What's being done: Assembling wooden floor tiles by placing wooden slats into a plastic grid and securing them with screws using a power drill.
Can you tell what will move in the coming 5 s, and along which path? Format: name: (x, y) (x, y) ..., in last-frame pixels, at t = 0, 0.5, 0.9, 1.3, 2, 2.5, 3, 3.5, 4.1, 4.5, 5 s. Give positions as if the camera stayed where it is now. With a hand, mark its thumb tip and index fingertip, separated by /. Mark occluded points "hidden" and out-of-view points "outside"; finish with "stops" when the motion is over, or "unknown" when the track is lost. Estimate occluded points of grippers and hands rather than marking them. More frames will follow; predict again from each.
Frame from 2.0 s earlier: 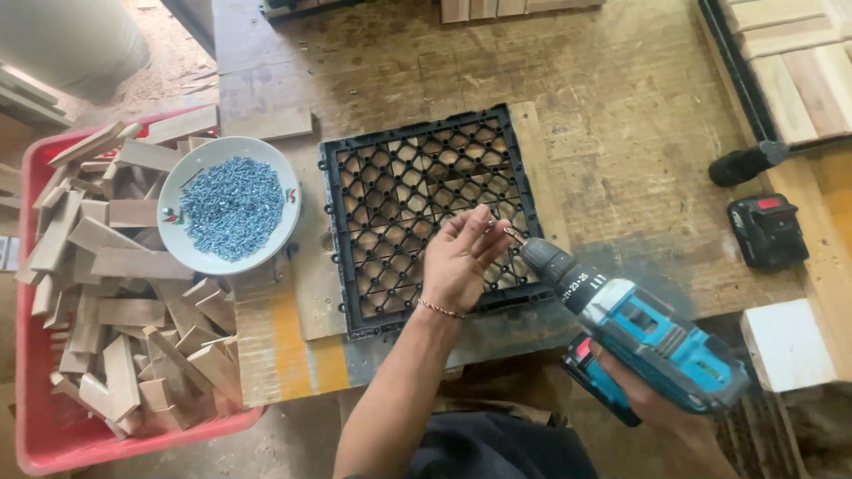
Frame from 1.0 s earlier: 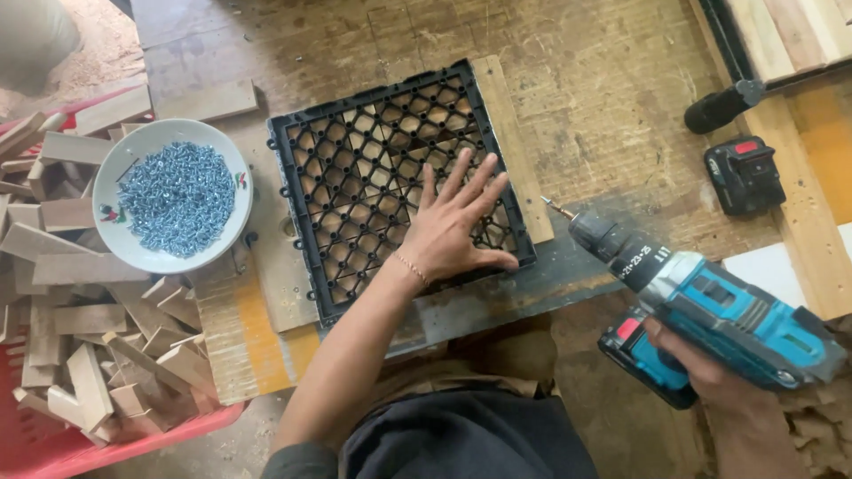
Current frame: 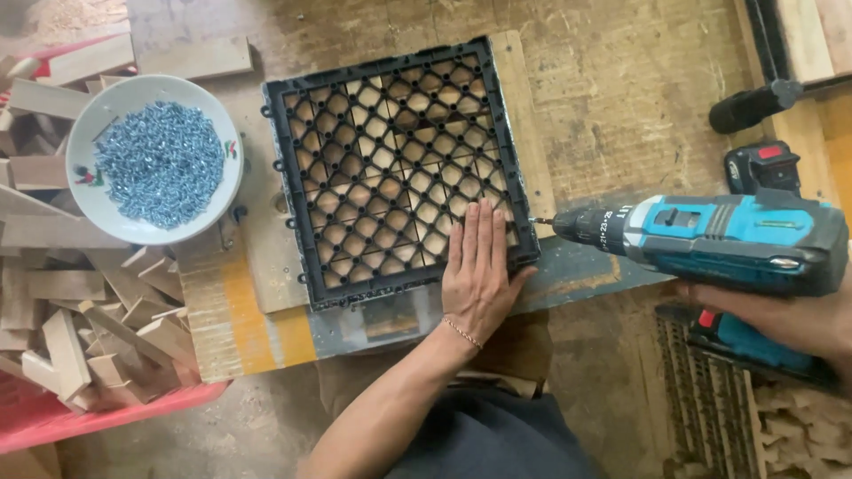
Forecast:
blue and black cordless drill: (719, 246) (677, 203) (623, 181) (574, 173) (578, 177) (562, 214) (544, 206) (639, 158) (626, 165) (626, 165) (608, 156)
left hand: (539, 267)/(498, 211) (506, 248)/(504, 253) (507, 257)/(511, 252) (502, 262)/(513, 258) (506, 250)/(510, 263) (518, 251)/(516, 255) (518, 254)/(516, 253) (437, 245)/(417, 219) (445, 235)/(388, 185) (447, 236)/(390, 189) (198, 176)/(183, 166)
right hand: (680, 283)/(689, 222) (653, 258)/(645, 199) (617, 235)/(604, 206) (598, 220)/(608, 195) (599, 216)/(609, 193) (579, 233)/(565, 204) (584, 233)/(547, 201) (627, 195)/(665, 96) (482, 144)/(534, 62) (460, 162)/(489, 97) (625, 204)/(644, 123)

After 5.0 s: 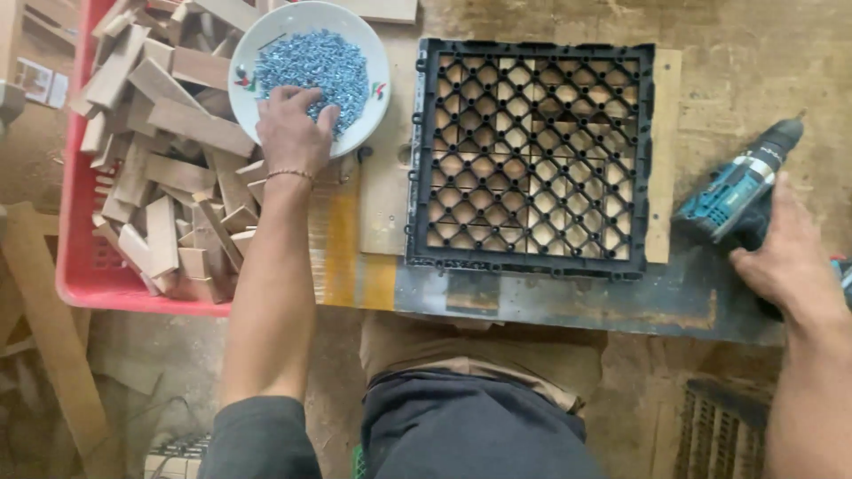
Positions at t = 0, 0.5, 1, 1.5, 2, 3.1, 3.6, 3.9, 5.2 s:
blue and black cordless drill: (739, 197) (796, 223) (614, 315) (624, 321) (663, 316) (500, 207) (465, 246) (705, 217) (729, 349)
small silver screw: hidden hidden (441, 216) (444, 233) (448, 242) hidden hidden hidden hidden
left hand: (333, 107)/(321, 95) (302, 94)/(299, 93) (407, 198)/(421, 196) (429, 219)/(442, 226) (433, 225)/(451, 231) (454, 270)/(446, 183) (436, 248)/(427, 174) (334, 117)/(320, 98) (579, 200)/(593, 205)
right hand: (736, 252)/(786, 175) (777, 277)/(789, 213) (584, 336)/(606, 296) (587, 397)/(629, 329) (736, 399)/(748, 318) (521, 260)/(510, 206) (511, 261)/(447, 205) (667, 258)/(690, 190) (678, 370)/(663, 348)

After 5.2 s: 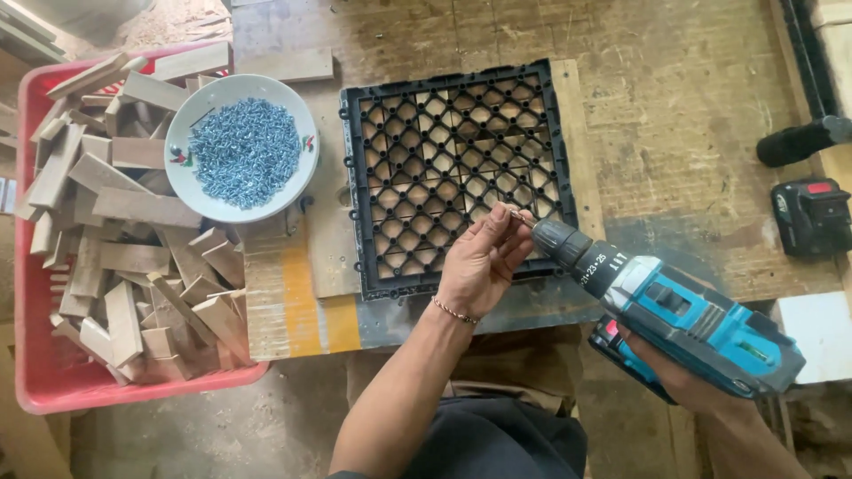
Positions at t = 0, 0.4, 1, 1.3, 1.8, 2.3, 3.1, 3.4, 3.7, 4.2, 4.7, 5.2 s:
blue and black cordless drill: (679, 319) (735, 274) (695, 94) (647, 80) (620, 89) (787, 141) (702, 220) (701, 220) (708, 175) (657, 70) (620, 37) (631, 48)
small silver screw: (514, 214) (545, 188) (546, 134) hidden hidden hidden hidden hidden hidden hidden hidden hidden
small silver screw: hidden hidden hidden hidden hidden hidden (514, 155) (521, 157) (533, 137) hidden hidden hidden
left hand: (503, 212)/(516, 213) (516, 179)/(521, 174) (583, 200)/(525, 105) (585, 201)/(526, 106) (588, 198)/(529, 106) (281, 146)/(263, 145) (503, 142)/(515, 148) (507, 146)/(516, 154) (526, 144)/(547, 186) (554, 180)/(492, 111) (550, 174)/(494, 112) (276, 152)/(241, 142)
right hand: (644, 349)/(623, 332) (673, 299)/(688, 278) (669, 154)/(675, 151) (636, 133)/(634, 96) (643, 138)/(629, 94) (720, 185)/(750, 210) (635, 247)/(647, 244) (645, 249)/(660, 189) (667, 212)/(677, 168) (635, 125)/(648, 120) (625, 95)/(636, 82) (636, 111)/(643, 102)

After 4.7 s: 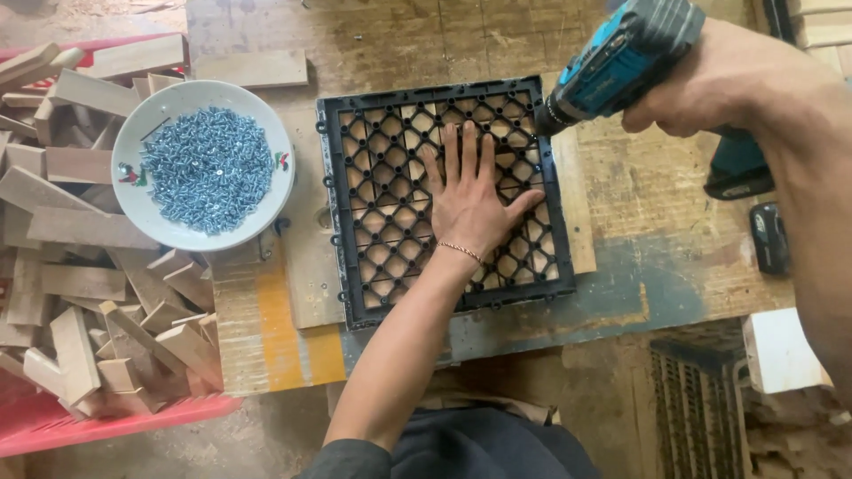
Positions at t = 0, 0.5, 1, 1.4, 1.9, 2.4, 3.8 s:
blue and black cordless drill: (626, 64) (635, 75) (683, 93) (578, 175) (573, 177) (555, 38) (513, 11)
small silver screw: hidden hidden hidden (411, 140) (415, 130) (430, 105) hidden
left hand: (543, 195)/(486, 128) (247, 169)/(205, 156) (190, 157)/(194, 155) (381, 127)/(403, 134) (397, 120)/(410, 133) (464, 154)/(387, 81) (247, 152)/(212, 142)
right hand: (629, 126)/(639, 112) (637, 141)/(644, 131) (656, 167)/(653, 144) (533, 221)/(550, 178) (536, 219)/(554, 165) (541, 115)/(542, 105) (523, 88)/(532, 77)

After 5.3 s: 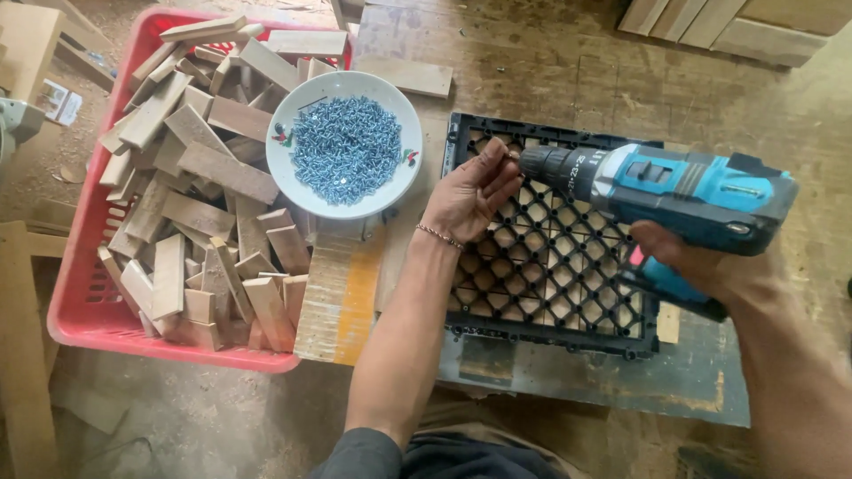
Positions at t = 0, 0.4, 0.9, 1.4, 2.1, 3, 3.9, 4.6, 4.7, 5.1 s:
blue and black cordless drill: (679, 200) (684, 103) (643, 75) (628, 68) (678, 192) (636, 91) (568, 78) (669, 206) (659, 206) (616, 222)
small silver screw: (509, 154) (550, 141) hidden hidden hidden hidden hidden hidden hidden hidden
small silver screw: hidden hidden hidden hidden (501, 163) (508, 135) hidden hidden hidden hidden
left hand: (495, 149)/(501, 153) (458, 137)/(447, 127) (385, 144)/(358, 133) (371, 143)/(368, 139) (495, 162)/(505, 168) (532, 195)/(472, 136) (357, 153)/(330, 139) (359, 143)/(358, 136) (376, 146)/(368, 135) (423, 160)/(433, 159)
right hand: (638, 233)/(663, 188) (629, 123)/(666, 140) (601, 104)/(631, 107) (590, 95)/(625, 65) (630, 210)/(646, 229) (587, 121)/(620, 107) (540, 112)/(584, 101) (611, 218)/(632, 249) (597, 223)/(617, 254) (555, 238)/(574, 279)

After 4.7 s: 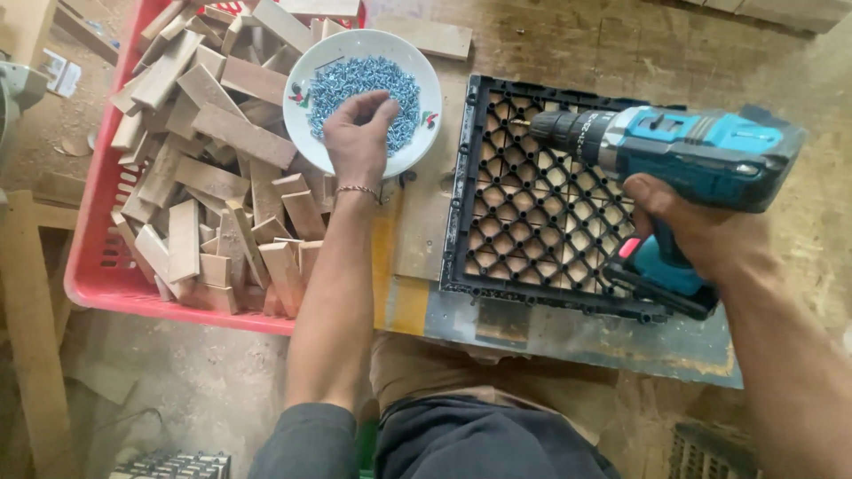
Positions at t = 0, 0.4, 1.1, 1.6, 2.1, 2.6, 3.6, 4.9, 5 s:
blue and black cordless drill: (692, 160) (650, 173) (620, 120) (555, 100) (531, 112) (627, 170) (666, 254) (545, 115) (544, 121)
small silver screw: hidden (461, 122) (483, 160) hidden hidden hidden hidden hidden hidden
left hand: (397, 104)/(389, 93) (447, 117)/(457, 117) (398, 135)/(360, 112) (381, 120)/(374, 122) (383, 118)/(379, 120) (368, 108)/(366, 101) (481, 149)/(494, 155) (388, 120)/(381, 119) (391, 121)/(381, 125)
right hand: (626, 180)/(646, 211) (586, 192)/(604, 233) (571, 159)/(613, 179) (515, 153)/(548, 114) (504, 168)/(529, 122) (578, 217)/(631, 129) (608, 259)/(615, 286) (507, 175)/(537, 153) (509, 179)/(528, 137)

